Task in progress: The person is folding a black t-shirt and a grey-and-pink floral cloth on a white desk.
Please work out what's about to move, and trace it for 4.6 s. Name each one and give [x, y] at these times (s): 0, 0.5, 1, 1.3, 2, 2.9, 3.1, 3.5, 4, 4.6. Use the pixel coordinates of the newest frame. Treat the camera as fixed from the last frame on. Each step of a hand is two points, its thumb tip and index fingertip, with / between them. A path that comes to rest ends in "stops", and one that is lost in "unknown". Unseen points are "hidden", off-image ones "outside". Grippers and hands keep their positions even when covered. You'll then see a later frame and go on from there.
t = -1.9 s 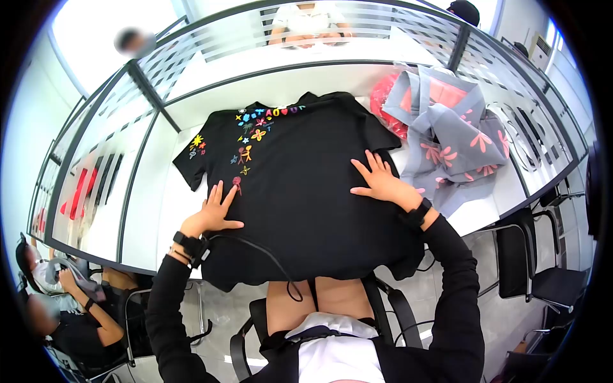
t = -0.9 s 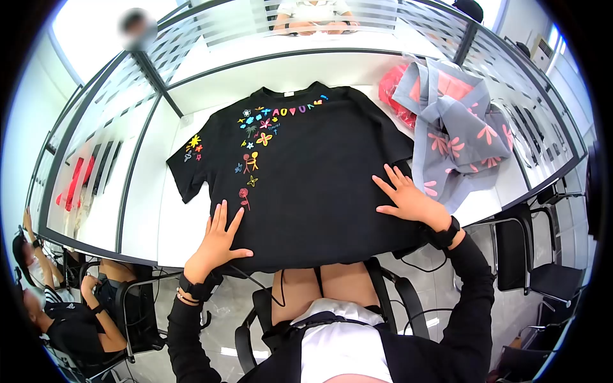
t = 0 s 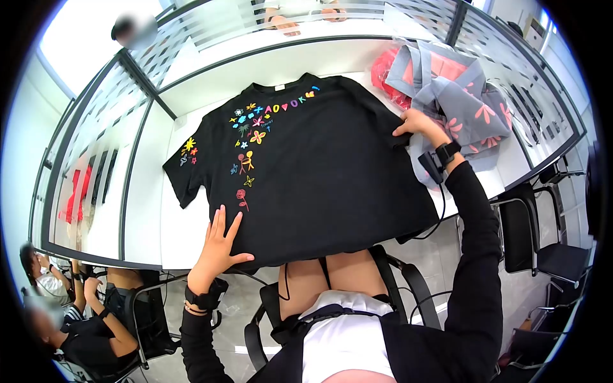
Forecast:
black t-shirt with colorful print: [306, 168] [309, 168] [300, 170] [291, 169] [296, 165] stops
right hand: [395, 133]/[404, 124] [379, 69]/[381, 55] [326, 103]/[315, 85] [351, 136]/[344, 121] [359, 127]/[351, 128] [357, 131]/[351, 132] unknown

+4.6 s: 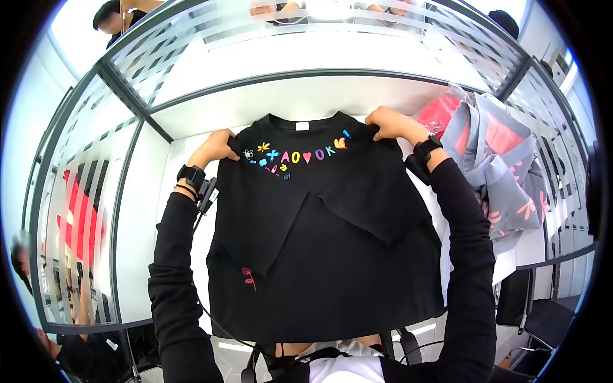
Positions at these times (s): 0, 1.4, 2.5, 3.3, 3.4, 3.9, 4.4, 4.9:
black t-shirt with colorful print: [314, 225] [317, 211] [320, 245] [320, 249] [316, 250] [287, 255] [294, 260] [306, 292]
left hand: [236, 159]/[233, 139] [162, 143]/[158, 121] [254, 296]/[256, 279] [229, 290]/[236, 273] [231, 300]/[235, 282] [319, 366]/[324, 343] [219, 338]/[232, 329] [254, 377]/[259, 375]
right hand: [376, 139]/[370, 124] [447, 57]/[437, 43] [393, 292]/[386, 282] [382, 313]/[375, 289] [379, 310]/[375, 281] [374, 203]/[362, 182] [351, 335]/[328, 330] [388, 350]/[373, 349]

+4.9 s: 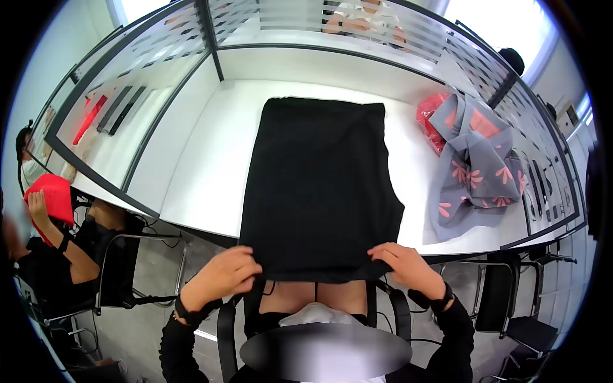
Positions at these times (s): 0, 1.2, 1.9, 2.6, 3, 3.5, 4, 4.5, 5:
black t-shirt with colorful print: [322, 188] [322, 174] [330, 179] [326, 170] [326, 169] [320, 206] [187, 232] [55, 182] hidden
left hand: [249, 276]/[257, 269] [298, 243]/[293, 208] [274, 243]/[284, 204] [281, 149]/[263, 126] [329, 220]/[337, 176] [316, 250]/[333, 221] [159, 266]/[153, 246] [85, 198]/[71, 193] [106, 220]/[100, 211]
right hand: [389, 265]/[376, 257] [374, 200]/[362, 189] [355, 250]/[346, 230] [381, 154]/[392, 143] [362, 222]/[366, 172] [364, 260]/[359, 227] [375, 239]/[366, 224] [382, 244]/[375, 229] [466, 168]/[483, 150]

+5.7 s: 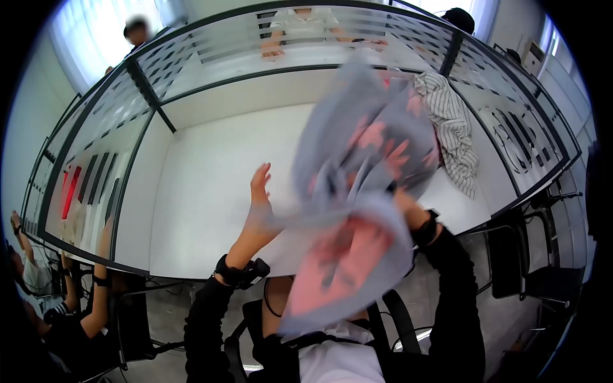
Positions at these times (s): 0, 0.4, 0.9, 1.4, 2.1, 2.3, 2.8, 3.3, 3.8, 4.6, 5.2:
grey-and-pink floral cloth: [362, 191] [303, 234] [321, 168] [317, 188] [298, 142] [291, 144] [290, 158] [290, 158] [294, 161] [290, 158] [277, 157]
left hand: [296, 212]/[271, 170] [275, 231]/[277, 216] [219, 148]/[212, 140] [237, 175]/[222, 156] [147, 134]/[156, 116] [182, 147]/[170, 129] [265, 139]/[270, 135] [261, 150]/[265, 146] [261, 149]/[266, 145] [269, 151]/[273, 144] [298, 173]/[308, 153]
right hand: [376, 226]/[351, 195] [325, 243]/[309, 227] [380, 103]/[385, 95] [373, 224]/[374, 184] [421, 93]/[415, 79] [401, 79]/[396, 55] [308, 147]/[299, 145] [308, 121]/[307, 118] [311, 132]/[320, 107] [318, 111]/[320, 109] [312, 124]/[317, 117]

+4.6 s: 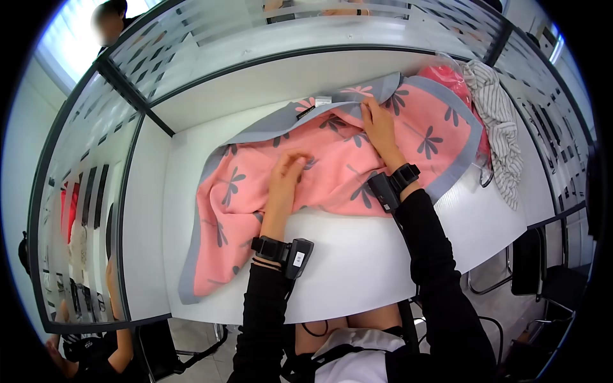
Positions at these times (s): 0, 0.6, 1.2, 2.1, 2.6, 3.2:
grey-and-pink floral cloth: [326, 165] [309, 164] [316, 158] [342, 162] [345, 186] [365, 124]
left hand: [304, 165]/[310, 154] [342, 190]/[355, 165] [351, 177]/[361, 149] [247, 211]/[233, 182] [154, 223]/[149, 212] [70, 121]/[70, 105]
right hand: [363, 105]/[363, 102] [354, 121]/[359, 112] [353, 123]/[357, 114] [385, 116]/[386, 106] [491, 84]/[483, 64] [532, 61]/[534, 57]

